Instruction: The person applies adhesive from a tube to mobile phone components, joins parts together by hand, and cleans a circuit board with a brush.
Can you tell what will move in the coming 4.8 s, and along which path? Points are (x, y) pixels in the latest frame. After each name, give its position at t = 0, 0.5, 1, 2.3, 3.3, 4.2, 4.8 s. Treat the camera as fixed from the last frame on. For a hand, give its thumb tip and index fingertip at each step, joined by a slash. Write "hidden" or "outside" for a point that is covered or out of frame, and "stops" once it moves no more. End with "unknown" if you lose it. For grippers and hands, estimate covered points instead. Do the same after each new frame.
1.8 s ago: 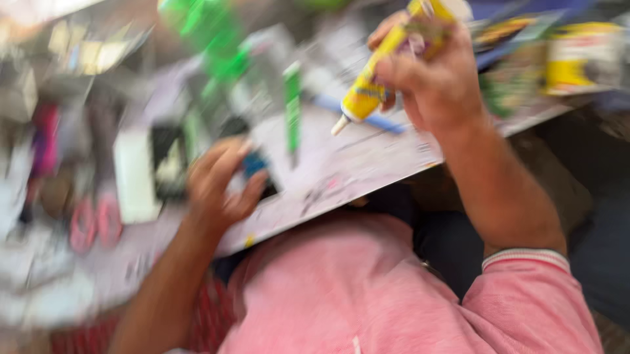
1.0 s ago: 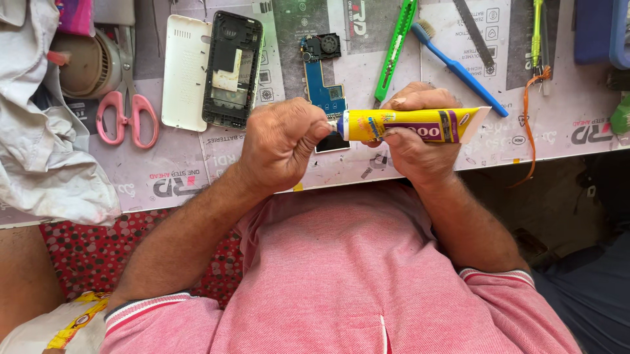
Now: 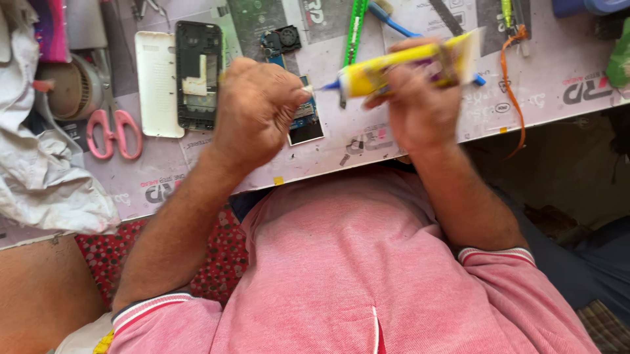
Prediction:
yellow T7000 glue tube: (408, 67) (470, 44) (398, 18) (369, 10) (351, 9) outside outside
small white glue cap: (306, 90) (379, 90) hidden hidden hidden hidden hidden
blue phone circuit board: (282, 57) (282, 57) (282, 57) (281, 79) (289, 61) (297, 51) (292, 50)
left hand: (312, 93)/(300, 88) (367, 92)/(370, 79) (264, 60)/(253, 30) (268, 48)/(268, 39) (270, 57)/(271, 42) (269, 52)/(274, 41) (268, 51)/(272, 41)
right hand: (407, 66)/(412, 44) (476, 42)/(474, 18) (400, 17)/(393, 3) (349, 13)/outside (324, 15)/outside outside (351, 24)/outside

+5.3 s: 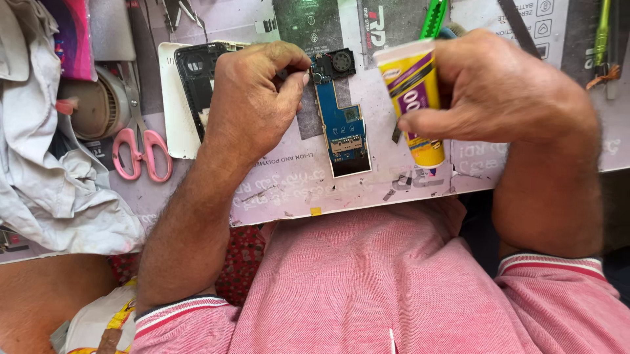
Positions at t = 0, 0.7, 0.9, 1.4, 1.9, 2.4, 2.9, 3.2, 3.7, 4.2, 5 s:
yellow T7000 glue tube: (415, 103) (384, 140) stops
blue toothbrush: (448, 34) (448, 34) (477, 46) (348, 61) (340, 63) (337, 68) (340, 67) (341, 69) (347, 59) (343, 65) (475, 28)
blue phone circuit board: (339, 114) (335, 102) (334, 102) (330, 106) (328, 104) (329, 106) stops
left hand: (303, 72)/(307, 62) (310, 69)/(309, 60) (316, 76)/(304, 66) (317, 81)/(305, 68) (320, 81)/(304, 69) stops
right hand: (409, 123)/(408, 95) (431, 92)/(453, 69) (486, 58)/(507, 44) (388, 72)/(358, 64) (367, 72)/(349, 64) (369, 73)/(341, 60) (363, 72)/(348, 65) (358, 73)/(344, 64) (372, 64)/(361, 58) (366, 76)/(348, 65) (490, 48)/(493, 42)

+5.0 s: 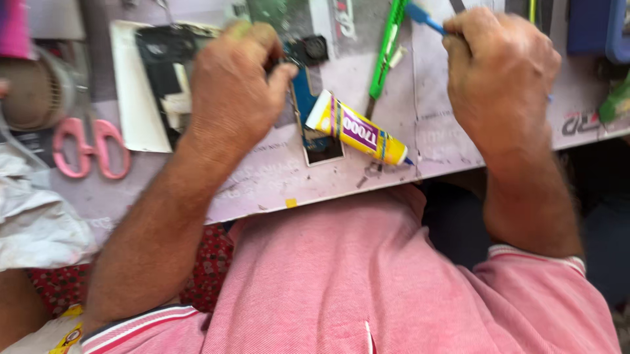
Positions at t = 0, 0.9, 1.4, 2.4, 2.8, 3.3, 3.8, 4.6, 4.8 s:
yellow T7000 glue tube: (358, 131) (428, 31) (385, 25) (379, 36) (378, 37) (374, 37) (369, 40) stops
blue toothbrush: (433, 25) (468, 73) stops
blue phone circuit board: (306, 98) (318, 104) (317, 103) (325, 104) stops
left hand: (295, 68)/(274, 56) (286, 71)/(281, 52) (284, 67)/(285, 55) (287, 69)/(288, 58) stops
right hand: (449, 38)/(451, 32) (387, 72)/(390, 20) (375, 33)/(369, 10) (364, 34)/(368, 11) (365, 31)/(370, 8) (362, 30)/(362, 15) (356, 35)/(355, 24) stops

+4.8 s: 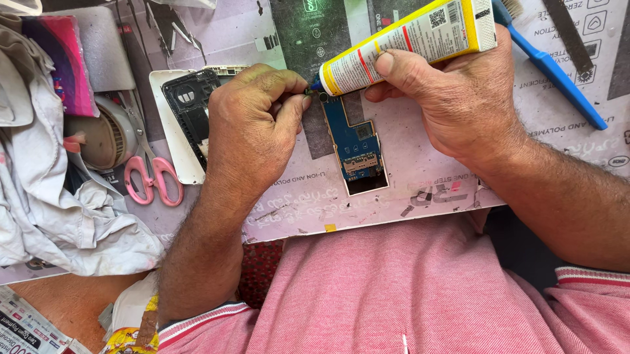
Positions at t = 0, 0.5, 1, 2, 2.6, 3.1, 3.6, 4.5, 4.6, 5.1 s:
yellow T7000 glue tube: (408, 45) (407, 46) (407, 46) (408, 45) (408, 45) (407, 44) (535, 63) outside outside outside
small white glue cap: hidden hidden hidden hidden hidden hidden (503, 114) (503, 114) (503, 114) (507, 152)
left hand: (305, 97)/(303, 85) (305, 97)/(302, 85) (305, 99)/(302, 86) (304, 97)/(302, 87) (305, 97)/(303, 87) (304, 96)/(302, 86) (296, 105)/(293, 89) (426, 178)/(421, 167) (449, 146)/(420, 144) (518, 53)/(520, 35)
right hand: (385, 57)/(386, 37) (386, 57)/(385, 35) (387, 56)/(389, 34) (385, 55)/(387, 33) (386, 57)/(388, 34) (381, 54)/(382, 31) outside/(575, 71) outside outside outside

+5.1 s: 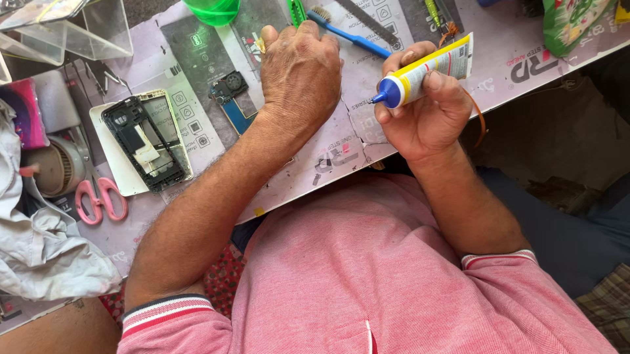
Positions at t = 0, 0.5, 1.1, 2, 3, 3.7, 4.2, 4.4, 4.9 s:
yellow T7000 glue tube: (426, 73) (388, 91) (341, 90) (338, 90) (349, 89) (340, 87) (346, 89) stops
small white glue cap: (312, 88) (306, 100) (264, 127) (266, 125) (261, 121) hidden hidden hidden (275, 117)
left hand: (333, 59)/(327, 49) (301, 106)/(296, 97) (262, 133)/(274, 119) (270, 128)/(275, 118) (262, 118)/(267, 118) (262, 122)/(275, 113) (261, 113)/(264, 121) (263, 113)/(265, 127) (279, 124)/(266, 118)
right hand: (435, 79)/(410, 65) (400, 97)/(371, 78) (352, 95)/(326, 83) (348, 97)/(324, 86) (338, 105)/(334, 72) (343, 97)/(328, 80) (329, 103)/(329, 77) (326, 108)/(328, 74) (321, 112)/(329, 75)

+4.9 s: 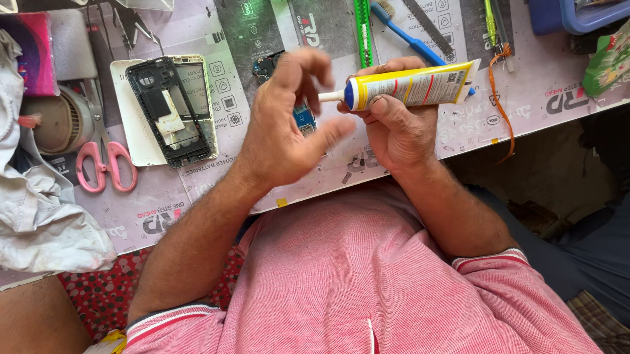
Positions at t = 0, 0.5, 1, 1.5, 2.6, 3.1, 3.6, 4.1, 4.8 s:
yellow T7000 glue tube: (411, 87) (413, 86) (391, 60) (373, 60) stops
small white glue cap: (331, 96) (342, 101) (388, 130) hidden hidden hidden hidden hidden hidden
blue phone circuit board: (300, 114) (300, 114) (300, 114) (300, 114) (242, 108) (238, 88) stops
left hand: (342, 103)/(325, 94) (348, 109)/(337, 97) (292, 94)/(271, 61) (253, 105)/(240, 83) (270, 122)/(247, 87) (270, 125)/(247, 90) (281, 128)/(247, 87) stops
right hand: (380, 101)/(393, 65) (383, 101)/(387, 79) (391, 100)/(415, 37) (333, 115)/(338, 92) (290, 101)/(282, 67) stops

